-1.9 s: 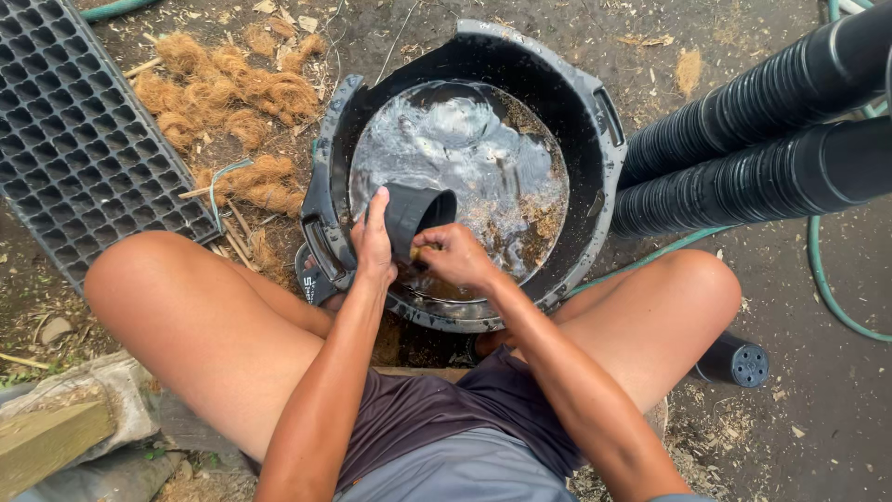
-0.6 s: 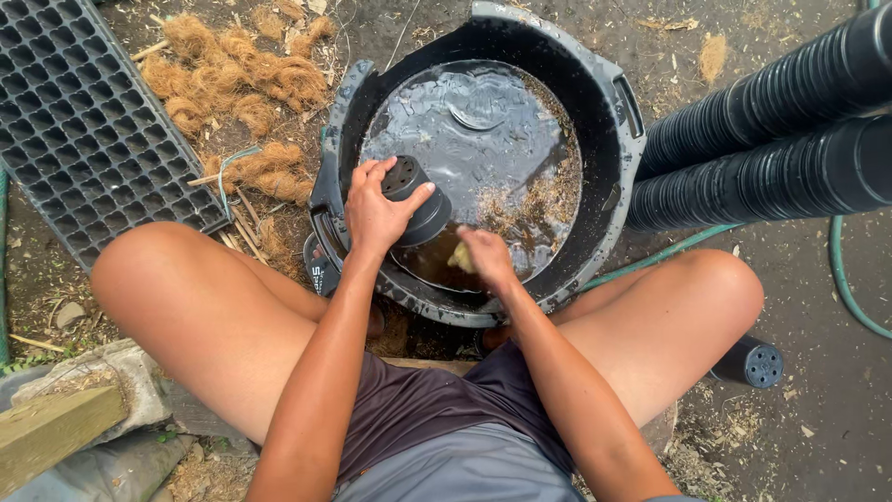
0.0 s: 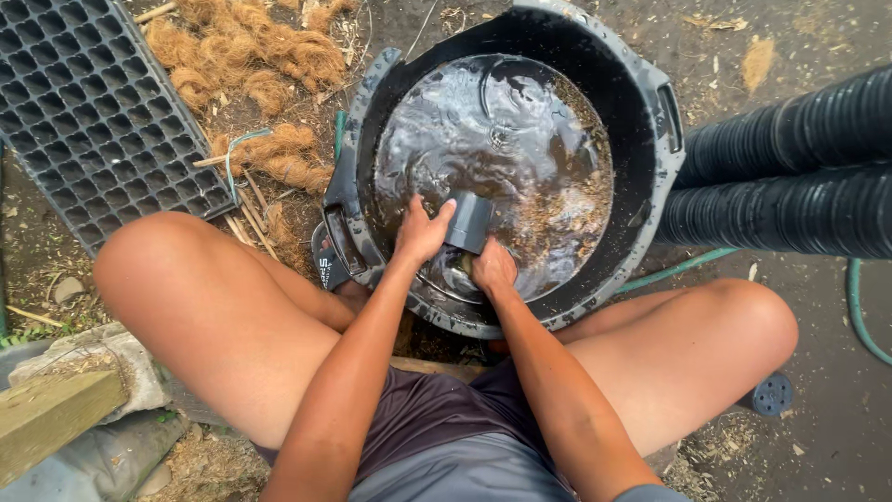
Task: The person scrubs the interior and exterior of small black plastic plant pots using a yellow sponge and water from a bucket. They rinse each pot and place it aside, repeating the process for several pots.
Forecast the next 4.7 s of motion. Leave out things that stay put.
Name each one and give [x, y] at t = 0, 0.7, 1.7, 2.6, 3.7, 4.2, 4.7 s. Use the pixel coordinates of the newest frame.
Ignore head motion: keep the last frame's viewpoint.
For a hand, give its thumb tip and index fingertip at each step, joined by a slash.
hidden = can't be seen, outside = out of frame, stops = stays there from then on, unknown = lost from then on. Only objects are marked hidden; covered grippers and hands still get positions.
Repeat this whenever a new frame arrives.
small black plastic plant pot: [468, 223] [476, 200] [509, 171] [406, 167] [456, 198] [442, 195] [453, 206]
yellow sponge: [470, 262] [479, 250] [514, 233] [454, 238] hidden hidden hidden
left hand: [451, 203]/[413, 195] [428, 195]/[437, 193] [446, 154]/[451, 149] [361, 139]/[396, 132] [403, 160]/[435, 164] [404, 158]/[437, 170] [422, 166]/[445, 172]
right hand: [476, 255]/[480, 246] [494, 226]/[490, 236] [520, 205]/[510, 204] [469, 223]/[465, 224] [422, 191]/[430, 186] [448, 209]/[448, 207] [444, 244]/[451, 237]

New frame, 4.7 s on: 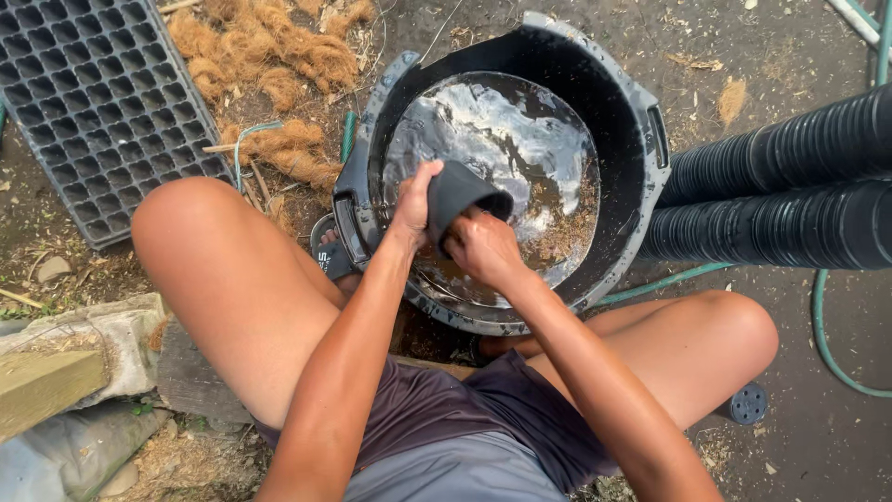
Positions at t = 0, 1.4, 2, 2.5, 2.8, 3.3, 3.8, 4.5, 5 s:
small black plastic plant pot: [464, 199] [442, 182] [455, 178] [459, 189] [457, 208] [459, 201] [462, 200] [442, 203] [426, 200]
yellow sponge: hidden [461, 251] [478, 143] hidden hidden hidden [463, 242] [458, 268] [470, 260]
left hand: [438, 159]/[458, 168] [391, 149]/[428, 153] [407, 162]/[443, 171] [423, 157]/[454, 172] [429, 165]/[438, 181] [426, 163]/[448, 176] [429, 155]/[445, 171] [454, 226]/[428, 174] [446, 214]/[400, 171]
right hand: [454, 236]/[461, 230] [472, 229]/[468, 232] [473, 89]/[480, 134] [469, 203]/[464, 194] [452, 224]/[446, 208] [487, 199]/[479, 187] [469, 244]/[465, 239] [455, 254]/[460, 257] [463, 253]/[461, 251]

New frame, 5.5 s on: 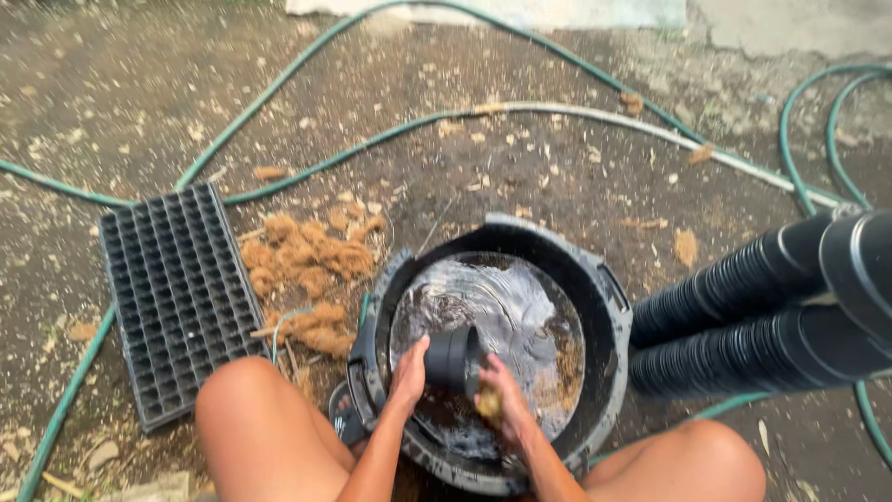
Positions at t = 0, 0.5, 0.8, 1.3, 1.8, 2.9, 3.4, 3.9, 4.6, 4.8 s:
small black plastic plant pot: [453, 358] [470, 382] [464, 390] [489, 350] [494, 350] [451, 326] [448, 323] [455, 327] [451, 327] [465, 342]
yellow sponge: [488, 403] [482, 423] [479, 434] hidden hidden [505, 403] [514, 383] [514, 392] [523, 369] [503, 361]
left hand: [424, 337]/[422, 333] [426, 357]/[421, 353] [433, 368]/[427, 374] [453, 371]/[456, 362] [466, 379]/[446, 368] [412, 321]/[452, 325] [421, 321]/[450, 328] [428, 322]/[457, 332] [425, 316]/[452, 321] [427, 320]/[458, 325]
right hand: [487, 371]/[488, 355] [492, 409]/[507, 367] [470, 398]/[482, 382] [503, 383]/[537, 341] [511, 384]/[544, 341] [509, 358]/[485, 365] [518, 366]/[511, 361] [513, 364]/[509, 362] [531, 345]/[521, 365] [526, 311]/[519, 341]

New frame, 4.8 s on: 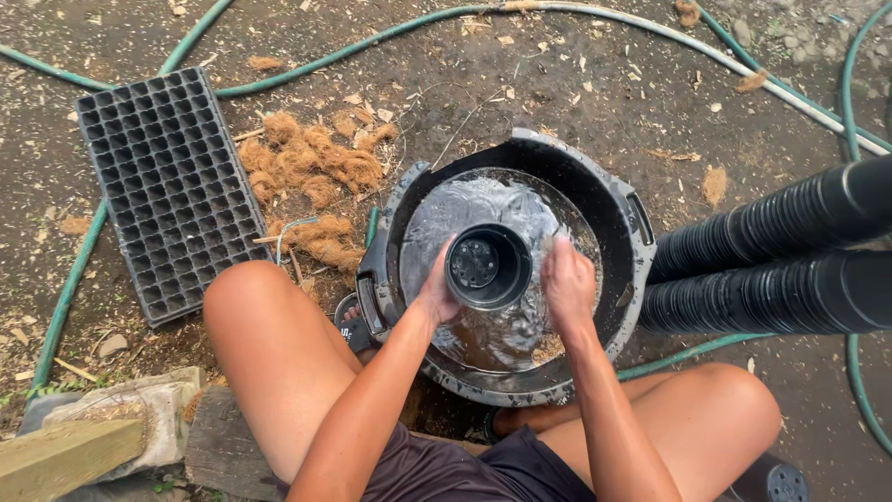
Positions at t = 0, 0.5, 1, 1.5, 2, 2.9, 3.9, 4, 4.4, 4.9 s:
small black plastic plant pot: [488, 266] [466, 265] [486, 261] [472, 272] [460, 261] [467, 282] [695, 237] [661, 250] [464, 246] [456, 251]
yellow sponge: [528, 289] [471, 257] [485, 282] [495, 301] [503, 316] [522, 316] [728, 287] [697, 291] [519, 276] [477, 293]
left hand: [451, 241]/[482, 249] [445, 242]/[478, 242] [446, 235]/[470, 241] [443, 243]/[452, 249] [460, 253]/[441, 232] [448, 243]/[474, 250] [480, 283]/[473, 276] [509, 299]/[492, 252] [490, 271]/[440, 207] [471, 278]/[438, 219]
right hand: [562, 239]/[550, 270] [472, 265]/[483, 241] [475, 253]/[475, 244] [480, 292]/[481, 284] [505, 312]/[503, 305] [543, 267]/[490, 278] [665, 275]/[762, 226] [642, 289]/[715, 226] [500, 283]/[509, 254] [482, 279]/[478, 284]

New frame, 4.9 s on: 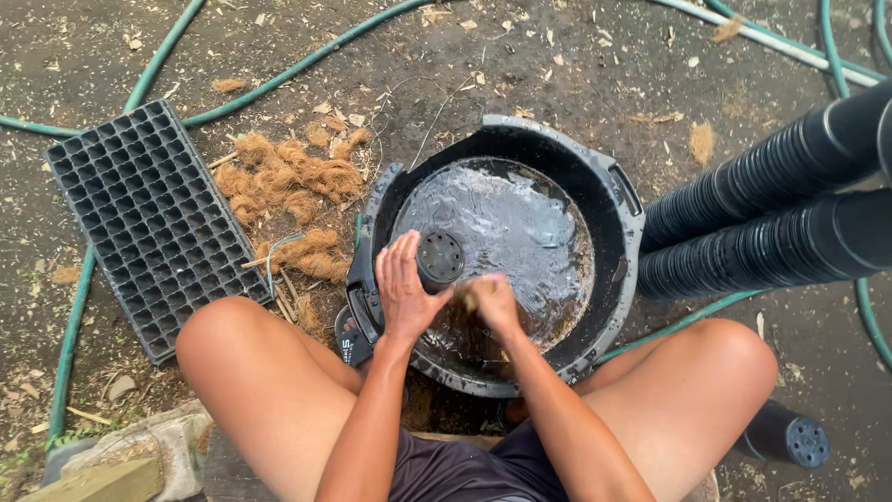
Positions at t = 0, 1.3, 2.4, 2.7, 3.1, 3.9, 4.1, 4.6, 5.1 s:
small black plastic plant pot: [438, 261] [451, 284] [445, 273] [448, 266] [444, 279] [437, 264] [436, 272] [421, 251] [470, 274]
yellow sponge: [467, 294] hidden [515, 267] [475, 286] [448, 266] [498, 260] [484, 262] [456, 324] [495, 285]
left hand: [457, 285]/[414, 232] [472, 304]/[443, 247] [469, 284]/[412, 245] [458, 293]/[422, 238] [445, 281]/[415, 241] [398, 244]/[430, 241] [398, 248]/[430, 242] [423, 244]/[380, 239] [477, 305]/[439, 239]
right hand: [470, 280]/[467, 285] [456, 260]/[454, 248] [511, 269]/[513, 252] [473, 293]/[477, 269] [441, 272]/[443, 259] [504, 260]/[506, 247] [481, 264]/[474, 252] [456, 308]/[452, 318] [465, 307]/[474, 236]

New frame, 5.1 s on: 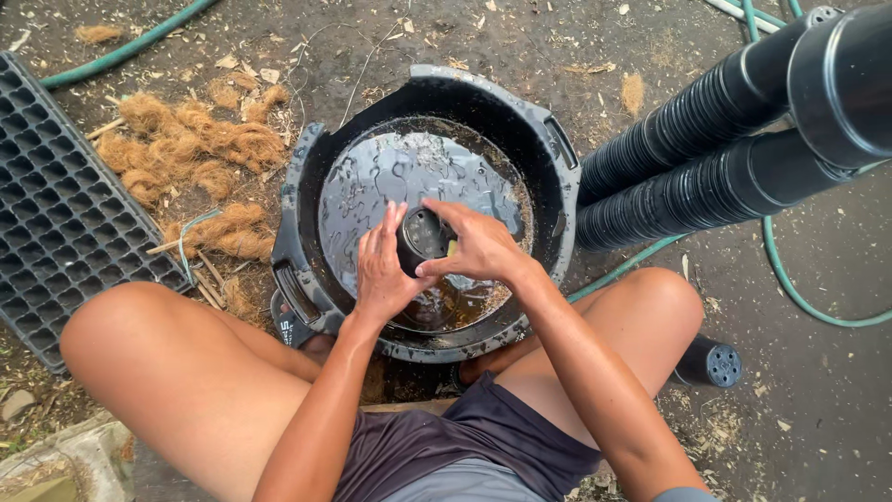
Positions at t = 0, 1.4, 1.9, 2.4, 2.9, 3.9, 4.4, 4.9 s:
small black plastic plant pot: [425, 240] [720, 366] [731, 381] stops
yellow sponge: [453, 250] [698, 405] [743, 319] [466, 285] [447, 273] [436, 275] [426, 236] [424, 239]
small black plastic plant pot: hidden [426, 289] [415, 261] [414, 256] [414, 263] [386, 264] [387, 245] [385, 251]
left hand: [436, 271]/[390, 203] [426, 326]/[427, 314] [409, 274]/[404, 276] [373, 261]/[382, 256] [415, 272]/[379, 226] [391, 249]/[348, 229] [413, 241]/[366, 222] [402, 243]/[362, 224]
right hand: [423, 274]/[427, 199] [706, 374]/[764, 385] [778, 283]/[807, 271] [438, 273]/[461, 219] [421, 272]/[424, 228] [434, 254]/[436, 254] [424, 236]/[424, 228] [419, 244]/[418, 235]

